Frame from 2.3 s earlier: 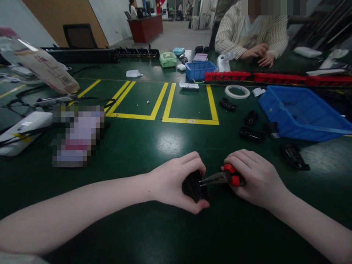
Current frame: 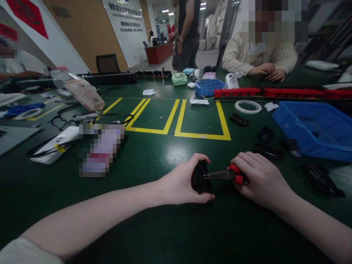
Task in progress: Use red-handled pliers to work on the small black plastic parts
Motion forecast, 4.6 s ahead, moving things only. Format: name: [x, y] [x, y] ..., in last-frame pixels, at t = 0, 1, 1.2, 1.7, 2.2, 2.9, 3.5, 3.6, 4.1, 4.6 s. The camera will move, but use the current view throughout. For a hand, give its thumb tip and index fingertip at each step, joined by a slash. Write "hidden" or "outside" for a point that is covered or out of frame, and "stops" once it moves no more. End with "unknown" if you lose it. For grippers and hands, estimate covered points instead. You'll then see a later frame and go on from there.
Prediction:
red-handled needle-nose pliers: [232, 175] [233, 175] [234, 176] [235, 175] [242, 168] [242, 180] [239, 186] [238, 187] [257, 182] [256, 178]
small black plastic part: [201, 178] [202, 177] [201, 178] [200, 177] [200, 176] [202, 179] [203, 181] [202, 181] [203, 185] [201, 178]
left hand: [217, 204]/[211, 165] [218, 204]/[215, 153] [218, 204]/[216, 160] [218, 202]/[215, 161] [218, 203]/[214, 158] [220, 207]/[216, 161] [219, 207]/[218, 164] [219, 208]/[217, 164] [223, 215]/[221, 164] [215, 192]/[221, 164]
right hand: [238, 172]/[232, 169] [238, 173]/[233, 172] [237, 173]/[234, 173] [237, 171]/[232, 166] [236, 173]/[238, 163] [245, 178]/[237, 167] [254, 184]/[253, 187] [254, 185]/[254, 190] [270, 182]/[260, 169] [257, 172]/[258, 167]

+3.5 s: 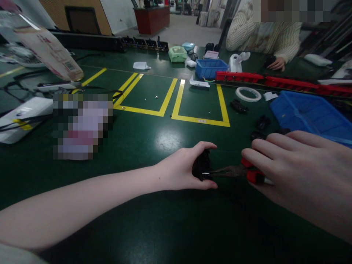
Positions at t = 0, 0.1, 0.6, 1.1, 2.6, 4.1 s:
red-handled needle-nose pliers: [246, 172] [246, 172] [266, 168] [265, 163] [245, 146] [245, 146]
small black plastic part: [202, 166] [201, 166] [204, 170] [203, 162] [196, 151] [198, 159]
left hand: [218, 191]/[218, 149] [218, 191]/[218, 150] [225, 198]/[223, 149] [219, 177]/[223, 149] [207, 154]/[212, 141] [210, 176]/[215, 141]
right hand: [255, 169]/[254, 172] [256, 170]/[255, 174] [271, 167]/[264, 155] [258, 158]/[260, 153] [222, 124]/[220, 127] [208, 159]/[206, 162]

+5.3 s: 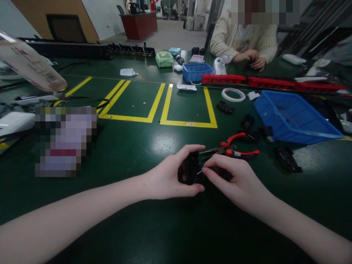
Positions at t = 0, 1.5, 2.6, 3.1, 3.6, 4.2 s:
red-handled needle-nose pliers: [228, 150] [226, 150] [238, 168] [240, 168] [238, 174] [238, 176]
left hand: [205, 190]/[207, 148] [203, 202]/[214, 166] [206, 194]/[202, 151] [204, 195]/[194, 160] [205, 194]/[204, 163] [205, 196]/[198, 171]
right hand: [204, 169]/[204, 177] [227, 156]/[226, 137] [234, 173]/[242, 148] [238, 175]/[244, 149] [242, 184]/[242, 159] [240, 185]/[242, 166]

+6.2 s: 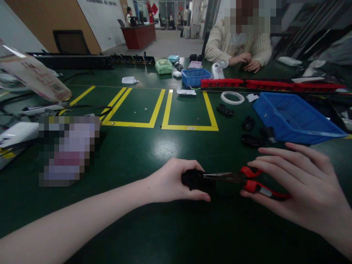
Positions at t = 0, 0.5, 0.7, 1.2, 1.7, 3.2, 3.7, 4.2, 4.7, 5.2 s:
right hand: [248, 183]/[249, 168] [244, 187]/[247, 167] [247, 184]/[249, 167] [245, 185]/[246, 167] [246, 184]/[248, 168] [241, 188]/[244, 169] [240, 187]/[243, 170] [243, 186]/[243, 169] unknown

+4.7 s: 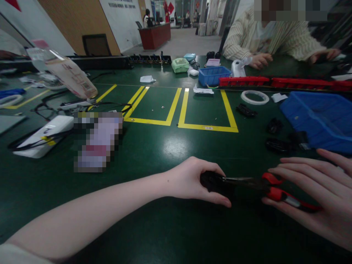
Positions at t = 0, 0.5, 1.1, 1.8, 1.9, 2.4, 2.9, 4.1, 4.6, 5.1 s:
red-handled needle-nose pliers: [271, 187] [269, 187] [293, 170] [279, 185] [279, 186] [270, 182] [258, 175] [250, 168] [252, 172] [252, 173]
small black plastic part: [216, 184] [216, 183] [214, 166] [210, 172] [209, 170] [213, 176] [221, 178] [212, 175] [215, 179] [215, 181]
left hand: [230, 215]/[227, 190] [231, 214]/[227, 190] [226, 184]/[216, 159] [215, 183]/[218, 168] [214, 181]/[218, 168] [215, 185]/[223, 171] [213, 179]/[230, 177] [223, 196]/[223, 160] [226, 199]/[234, 167] [226, 202]/[234, 168]

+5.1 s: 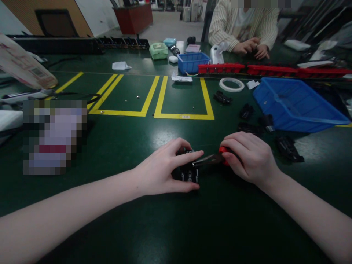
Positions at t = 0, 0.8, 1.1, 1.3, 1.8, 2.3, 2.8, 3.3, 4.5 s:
red-handled needle-nose pliers: [221, 156] [220, 157] [220, 157] [221, 157] [221, 157] [222, 157] [222, 153] [222, 154] [229, 148]
left hand: [197, 187]/[205, 153] [197, 186]/[202, 155] [196, 186]/[203, 154] [196, 185]/[205, 149] [198, 188]/[206, 145] [197, 191]/[199, 155] [196, 189]/[190, 166] [188, 167]/[189, 164] [193, 158]/[197, 162]
right hand: [222, 151]/[222, 151] [220, 151]/[221, 152] [221, 151]/[221, 153] [221, 151]/[221, 153] [221, 153]/[221, 153] [223, 152]/[221, 152] [226, 149]/[222, 149] [224, 148]/[222, 149] [209, 168]/[202, 160]

